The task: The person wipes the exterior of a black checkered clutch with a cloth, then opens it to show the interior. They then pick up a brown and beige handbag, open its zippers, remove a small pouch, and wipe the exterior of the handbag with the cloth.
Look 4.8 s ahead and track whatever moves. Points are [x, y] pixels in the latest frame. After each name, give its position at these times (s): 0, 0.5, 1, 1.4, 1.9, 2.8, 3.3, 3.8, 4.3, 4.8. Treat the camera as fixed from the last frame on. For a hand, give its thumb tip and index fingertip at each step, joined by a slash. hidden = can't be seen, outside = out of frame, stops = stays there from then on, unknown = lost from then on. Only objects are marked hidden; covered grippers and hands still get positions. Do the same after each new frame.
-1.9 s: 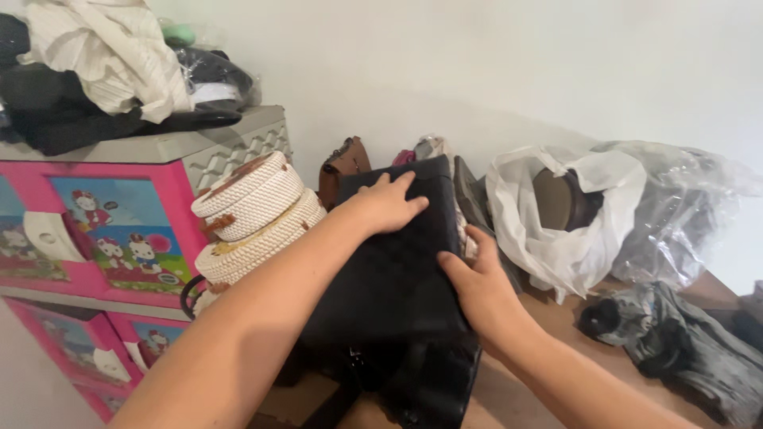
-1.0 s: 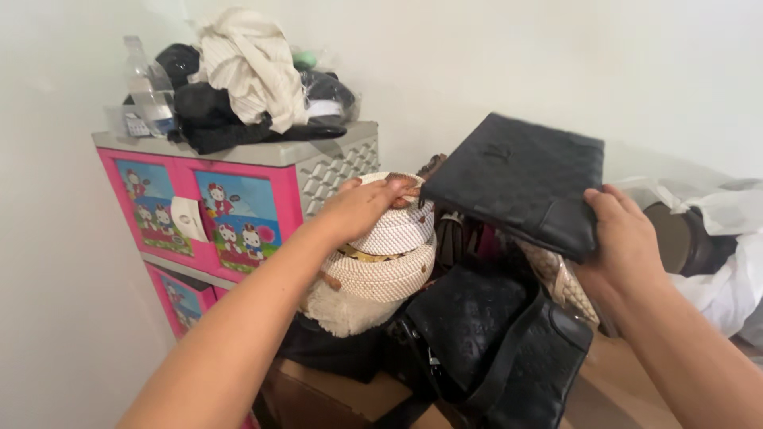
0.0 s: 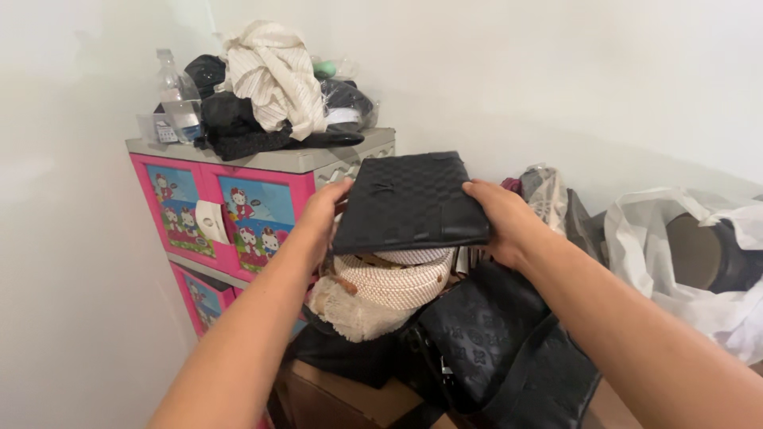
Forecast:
black checkered clutch: [408, 203] [436, 224] stops
brown and beige handbag: [709, 256] [709, 256] [709, 256] [736, 241] outside outside outside outside outside outside
white plastic bag: [680, 292] [680, 292] [741, 278] [741, 300] [754, 309] [760, 298] outside outside outside outside
left hand: [347, 182]/[357, 184] [425, 161]/[423, 142] [689, 296]/[728, 277] [668, 352]/[714, 357] [753, 201]/outside [753, 129]/outside [732, 176]/[707, 155] [753, 196]/[749, 215] outside outside
right hand: [468, 185]/[455, 187] [539, 216]/[530, 214] [741, 296]/[732, 291] [743, 248]/outside [729, 306]/outside outside outside outside outside outside

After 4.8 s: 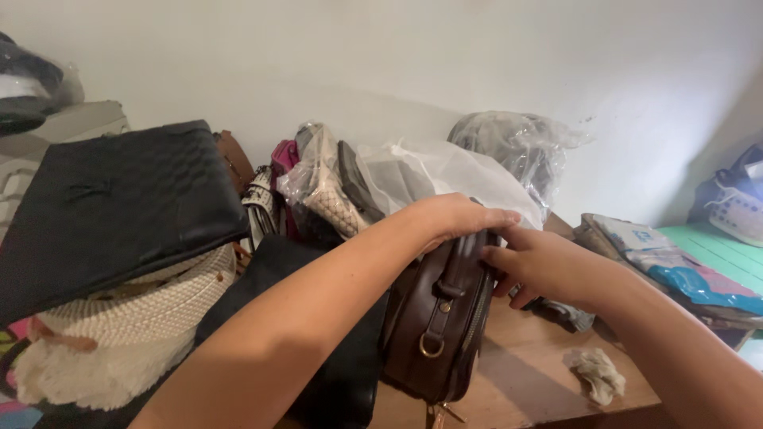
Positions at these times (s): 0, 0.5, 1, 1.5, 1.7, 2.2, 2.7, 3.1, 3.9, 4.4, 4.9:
brown and beige handbag: [441, 312] [463, 326] [460, 323] [462, 302] [465, 300] [463, 283] [470, 276] [471, 272] [471, 281] [492, 298] [495, 289]
left hand: [517, 218]/[499, 240] [510, 237]/[497, 231] [503, 248]/[485, 246] [486, 230]/[501, 211] [481, 225]/[492, 201] [477, 217]/[496, 191] [456, 203]/[468, 191] [464, 208]/[475, 190] [490, 208]/[498, 195] [499, 223]/[506, 202] [488, 218]/[494, 198]
right hand: [477, 247]/[481, 243] [540, 277]/[525, 253] [516, 292]/[517, 255] [523, 300]/[527, 263] [513, 297]/[520, 254] [456, 393]/[421, 357] [471, 396]/[463, 387] [438, 337]/[430, 323] [501, 205]/[503, 205] [571, 245]/[556, 246] [578, 216]/[561, 212]

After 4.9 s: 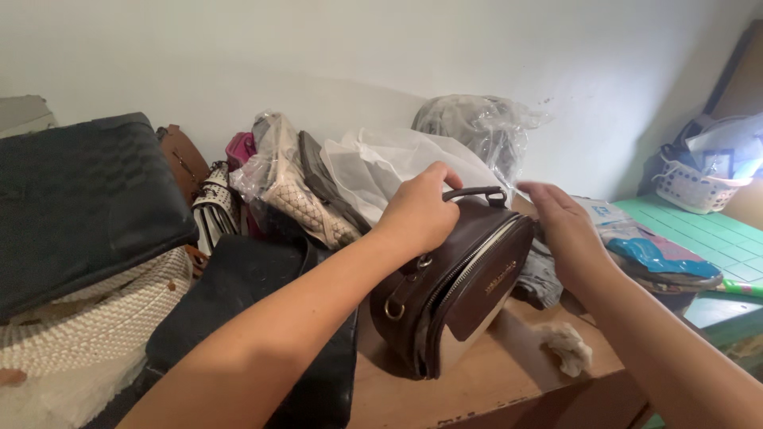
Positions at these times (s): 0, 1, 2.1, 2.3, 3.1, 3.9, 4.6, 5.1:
brown and beige handbag: [453, 286] [468, 295] [465, 305] [467, 303] [460, 301] [459, 298] [464, 296] [454, 291]
small beige pouch with brown trim: hidden [447, 295] [447, 295] [447, 295] [447, 295] [461, 311] [447, 280] [447, 280]
left hand: [447, 205]/[453, 184] [432, 205]/[438, 178] [430, 208]/[435, 178] [430, 208]/[435, 177] [433, 211]/[436, 181] [426, 210]/[429, 173] [428, 208]/[431, 173] [432, 207]/[438, 176]
right hand: [536, 196]/[520, 193] [605, 332]/[588, 338] [518, 360]/[496, 303] [505, 364]/[474, 314] [467, 339]/[458, 260] [522, 353]/[481, 301] [509, 333]/[485, 261] [480, 315]/[471, 245]

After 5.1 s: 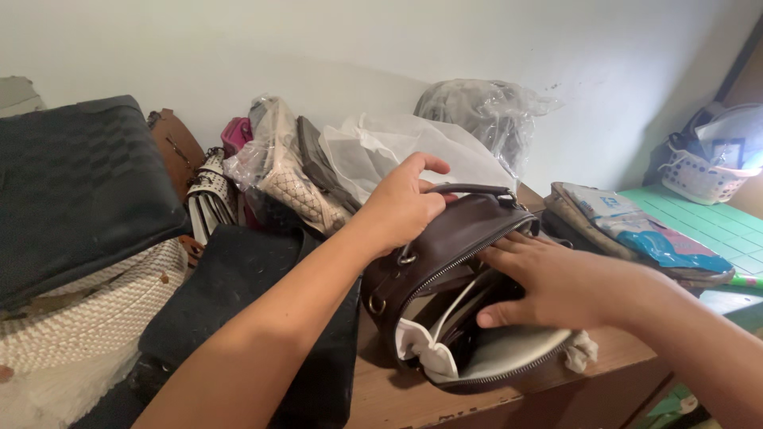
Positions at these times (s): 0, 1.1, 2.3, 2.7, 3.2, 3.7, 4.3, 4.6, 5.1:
brown and beige handbag: [459, 292] [460, 283] [442, 283] [444, 284] [456, 291] [465, 294] [458, 291] stops
small beige pouch with brown trim: [451, 284] [451, 284] [436, 290] [440, 290] [444, 291] [455, 276] [442, 287] [441, 292] [454, 299]
left hand: [437, 203]/[445, 170] [431, 199]/[435, 169] [430, 201]/[432, 171] [432, 199]/[433, 170] [424, 196]/[427, 168] stops
right hand: [486, 319]/[478, 244] [607, 283]/[572, 257] [450, 293]/[456, 295] [465, 302]/[455, 294] [504, 337]/[489, 329] [532, 340]/[509, 347] [444, 308]/[474, 269] [455, 326]/[443, 251] [453, 338]/[437, 285]

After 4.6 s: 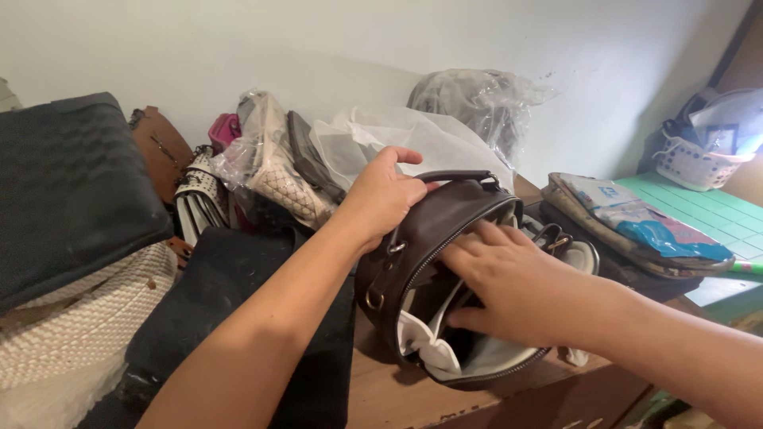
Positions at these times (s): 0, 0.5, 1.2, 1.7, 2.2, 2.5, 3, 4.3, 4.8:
brown and beige handbag: [455, 284] [451, 284] [464, 289] [480, 292] [464, 301] stops
small beige pouch with brown trim: [439, 286] [452, 293] [472, 257] [616, 128] [507, 126] [448, 163] [403, 124] [419, 141] [463, 179]
left hand: [420, 189]/[421, 159] [421, 192]/[421, 159] [417, 194]/[420, 163] [431, 195]/[436, 173] [456, 166]/[416, 100] [409, 172]/[404, 135] [374, 171]/[370, 138] [395, 181]/[354, 111] [409, 283]/[440, 163]
right hand: [454, 320]/[439, 244] [452, 334]/[435, 280] [523, 246]/[493, 206] [693, 105]/[695, 88] [550, 138]/[547, 106] [454, 202]/[452, 152] [427, 203]/[437, 199] [500, 131]/[523, 108] [496, 136]/[536, 66]

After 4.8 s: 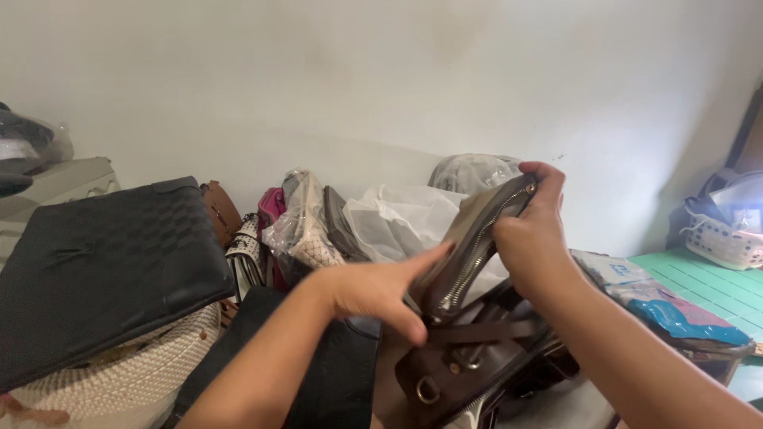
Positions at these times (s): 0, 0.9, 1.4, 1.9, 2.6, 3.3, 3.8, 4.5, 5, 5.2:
small beige pouch with brown trim: [471, 248] [424, 222] [422, 226] [433, 207] [441, 213] [421, 210] [430, 204] [388, 193] [351, 240] [353, 252]
left hand: [422, 338]/[451, 234] [382, 217]/[401, 183] [384, 215]/[393, 185] [411, 210]/[418, 199] [412, 204]/[418, 188] [381, 199]/[383, 190] [404, 212]/[407, 196] [366, 190]/[359, 175] [368, 150]/[363, 131] [380, 147]/[376, 171]
right hand: [498, 214]/[529, 161] [458, 235]/[468, 178] [449, 230]/[465, 193] [416, 253]/[420, 243] [411, 232]/[413, 225] [384, 231]/[390, 231] [387, 233]/[387, 220] [419, 180]/[431, 164] [391, 181]/[390, 183] [393, 177]/[386, 174]

